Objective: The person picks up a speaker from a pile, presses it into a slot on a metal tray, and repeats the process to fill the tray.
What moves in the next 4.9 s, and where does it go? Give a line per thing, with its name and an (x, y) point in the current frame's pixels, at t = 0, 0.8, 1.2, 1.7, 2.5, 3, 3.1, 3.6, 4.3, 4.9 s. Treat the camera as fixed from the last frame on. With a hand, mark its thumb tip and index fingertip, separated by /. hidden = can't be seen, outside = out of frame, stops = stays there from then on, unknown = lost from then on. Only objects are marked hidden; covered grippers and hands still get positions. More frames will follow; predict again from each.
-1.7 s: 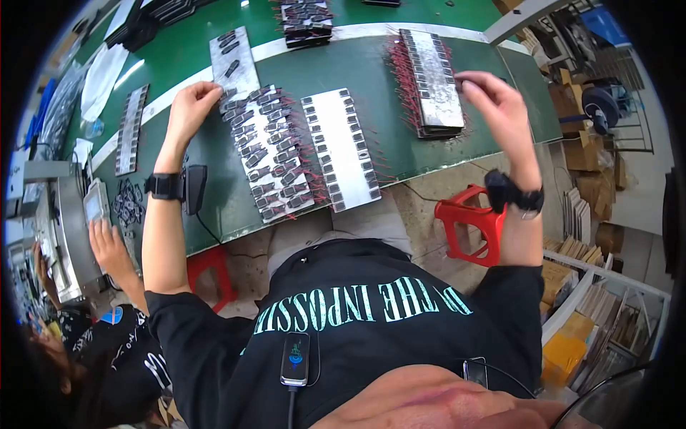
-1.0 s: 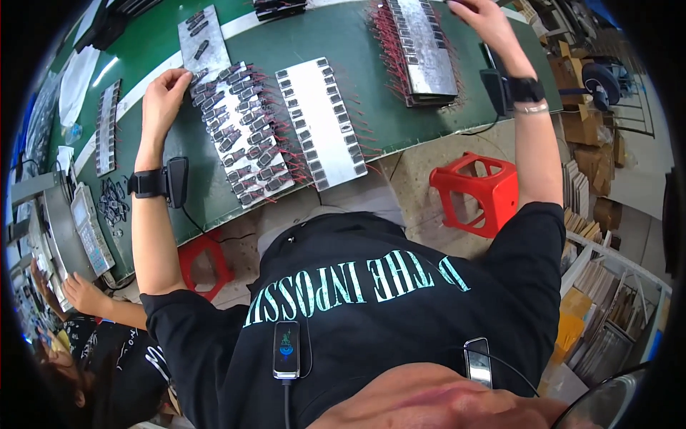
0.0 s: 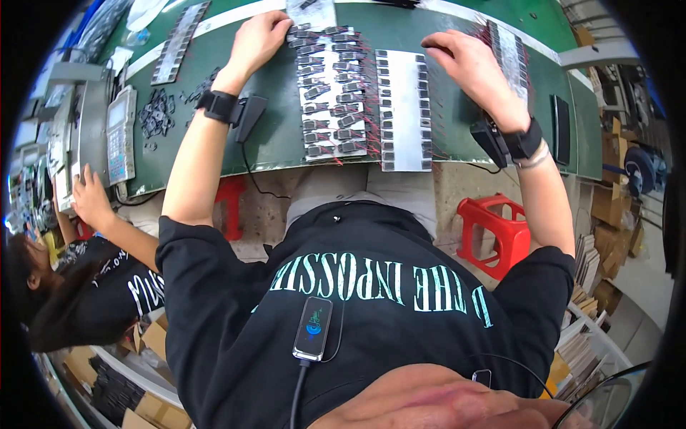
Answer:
black plastic speaker housing: hidden hidden (276, 69) (383, 93) (384, 108) (382, 110) (383, 108) (381, 111) (374, 114) (412, 60)
small wired speaker: hidden (431, 59) (422, 87) (384, 88) (388, 110) (385, 108) (384, 105) (380, 106) hidden hidden
left hand: (291, 24)/(287, 19) (233, 86)/(223, 88) (263, 73)/(265, 72) (366, 88)/(372, 82) (376, 110)/(381, 103) (371, 103)/(372, 96) (367, 99)/(369, 94) (365, 104)/(372, 96) (365, 118)/(366, 97) (316, 113)/(319, 91)
right hand: (434, 54)/(433, 43) (434, 58)/(435, 51) (430, 86)/(422, 75) (394, 100)/(393, 85) (394, 113)/(392, 96) (396, 108)/(389, 86) (397, 106)/(390, 83) (392, 104)/(386, 83) (382, 115)/(380, 90) (427, 55)/(424, 45)

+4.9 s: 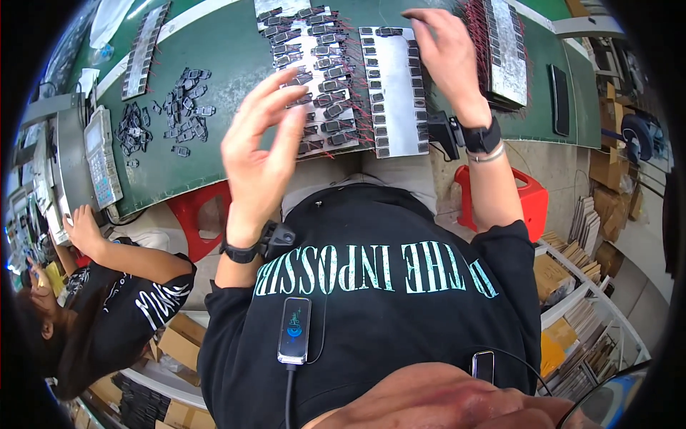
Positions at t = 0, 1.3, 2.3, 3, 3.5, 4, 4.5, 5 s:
black plastic speaker housing: hidden (184, 65) (390, 97) (346, 79) (354, 36) (407, 5) (419, 38) (414, 31)
small wired speaker: hidden (440, 45) (391, 96) hidden hidden hidden hidden hidden
small wired speaker: hidden hidden hidden hidden hidden hidden (447, 46) (450, 72)
left hand: (294, 110)/(294, 86) (192, 69)/(194, 52) (378, 100)/(388, 84) (332, 82)/(337, 69) (328, 35)/(335, 21) (387, 4)/(385, 8) (407, 30)/(400, 22) (413, 36)/(404, 24)
right hand: (410, 28)/(406, 18) (446, 51)/(442, 39) (404, 100)/(399, 84) (394, 53)/(385, 40) (407, 12)/(402, 5) (437, 33)/(438, 25) (445, 55)/(451, 48) (452, 78)/(457, 72)

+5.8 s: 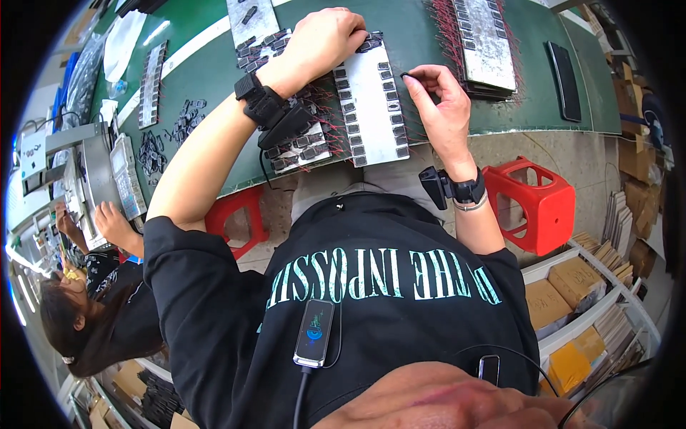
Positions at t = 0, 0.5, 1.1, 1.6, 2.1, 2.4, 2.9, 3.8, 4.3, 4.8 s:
black plastic speaker housing: hidden hidden hidden hidden hidden hidden hidden (293, 100) (302, 98) (308, 109)
small wired speaker: (404, 75) (403, 75) (400, 76) (406, 73) (418, 74) (423, 73) (418, 76) (320, 92) (326, 91) (330, 100)
left hand: (362, 35)/(358, 31) (362, 35)/(356, 30) (363, 41)/(357, 33) (363, 40)/(354, 33) (221, 121)/(207, 95) (227, 107)/(222, 88) (229, 86)/(231, 66) unknown
right hand: (408, 80)/(413, 74) (406, 81)/(411, 75) (403, 82)/(408, 75) (409, 79)/(411, 71) (422, 79)/(425, 72) (428, 76)/(430, 69) (422, 79)/(418, 65) (334, 91)/(327, 80) (337, 90)/(333, 81) (337, 100)/(334, 87)

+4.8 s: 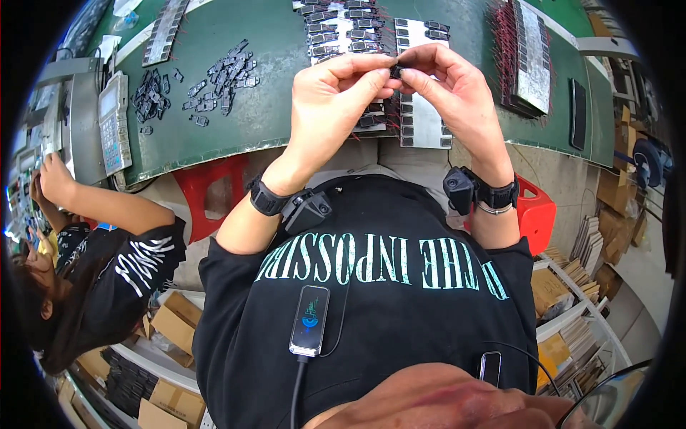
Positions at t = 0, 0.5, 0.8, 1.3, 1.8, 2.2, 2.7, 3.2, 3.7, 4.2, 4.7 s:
black plastic speaker housing: (396, 72) (440, 52) (440, 45) stops
black plastic speaker housing: hidden hidden hidden hidden (241, 86) (305, 57) (305, 54) (324, 61) (357, 83) (434, 114) (481, 80)
small wired speaker: hidden hidden hidden (447, 66) (452, 57) (341, 67) (338, 60) (347, 66) hidden hidden hidden
left hand: (381, 74)/(390, 57) (370, 85)/(380, 60) (358, 92)/(370, 76) (219, 104)/(220, 93) (239, 85)/(246, 72) (318, 62)/(323, 39) (318, 63)/(331, 48) (330, 69)/(341, 56) (356, 87)/(359, 79) (400, 106)/(394, 84) (394, 119)/(398, 107)
right hand: (406, 74)/(402, 61) (454, 60)/(455, 49) (453, 50)/(453, 39) (453, 67)/(454, 58) (456, 66)/(459, 54) (359, 80)/(355, 59) (352, 66)/(346, 50) (361, 72)/(357, 59) (373, 88)/(367, 73) (430, 100)/(425, 83) (470, 66)/(470, 58)

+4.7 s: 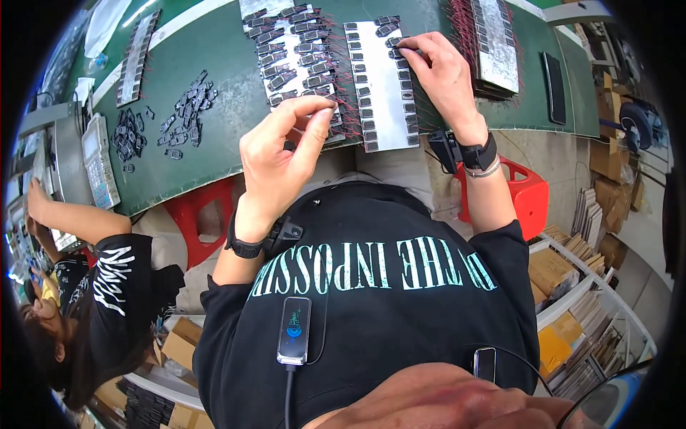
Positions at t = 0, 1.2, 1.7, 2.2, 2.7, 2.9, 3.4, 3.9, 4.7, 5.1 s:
black plastic speaker housing: (396, 53) (345, 26) stops
black plastic speaker housing: hidden (184, 78) (228, 58) (212, 68) (272, 52) (276, 60) (286, 69) (362, 41) stops
small wired speaker: hidden hidden (344, 33) (319, 23) (237, 49) (231, 49) (244, 57) hidden hidden hidden
left hand: (324, 116)/(325, 103) (168, 88)/(167, 83) (166, 74)/(167, 66) (162, 71)/(163, 64) (203, 59)/(207, 47) (215, 58)/(221, 45) (228, 62)/(237, 49) (259, 58)/(263, 42) (256, 78)/(263, 61) (220, 87)/(226, 73)
right hand: (409, 52)/(407, 44) (362, 31)/(353, 23) (353, 34)/(341, 25) (328, 25)/(321, 16) (251, 44)/(246, 37) (242, 46)/(238, 39) (254, 53)/(249, 46) (346, 36)/(340, 21) (375, 10)/outside (344, 2)/outside

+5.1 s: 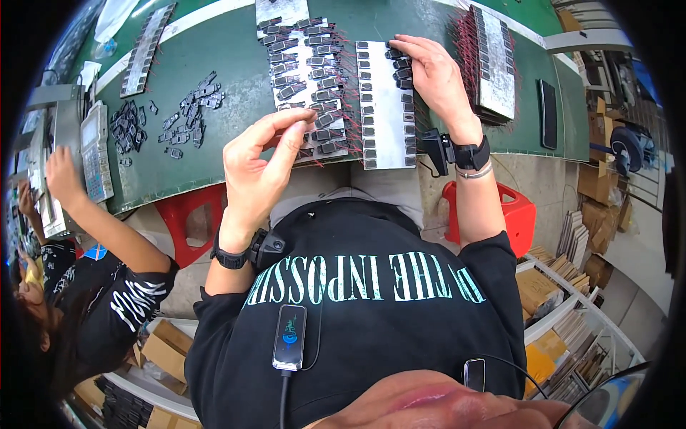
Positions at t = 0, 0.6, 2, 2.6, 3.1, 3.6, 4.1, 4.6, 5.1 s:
black plastic speaker housing: (405, 84) (405, 84) (388, 81) (390, 80) (393, 81) hidden hidden hidden hidden
black plastic speaker housing: hidden hidden (190, 89) (229, 97) (281, 87) (318, 90) (324, 99) (328, 102) (331, 97)
small wired speaker: hidden hidden hidden hidden (396, 95) (324, 91) (326, 99) (330, 102) (333, 98)
left hand: (301, 128)/(309, 113) (185, 116)/(185, 107) (184, 97)/(182, 81) (212, 103)/(213, 88) (264, 92)/(264, 84) (305, 94)/(309, 84) (311, 101)/(317, 91) (316, 101)/(322, 92) (318, 101)/(323, 92)
right hand: (417, 55)/(396, 41) (423, 77)/(418, 64) (397, 87)/(395, 77) (397, 87)/(398, 78) (407, 93)/(405, 82) (334, 98)/(331, 83) (340, 99)/(336, 87) (341, 105)/(336, 93) (348, 100)/(348, 91)

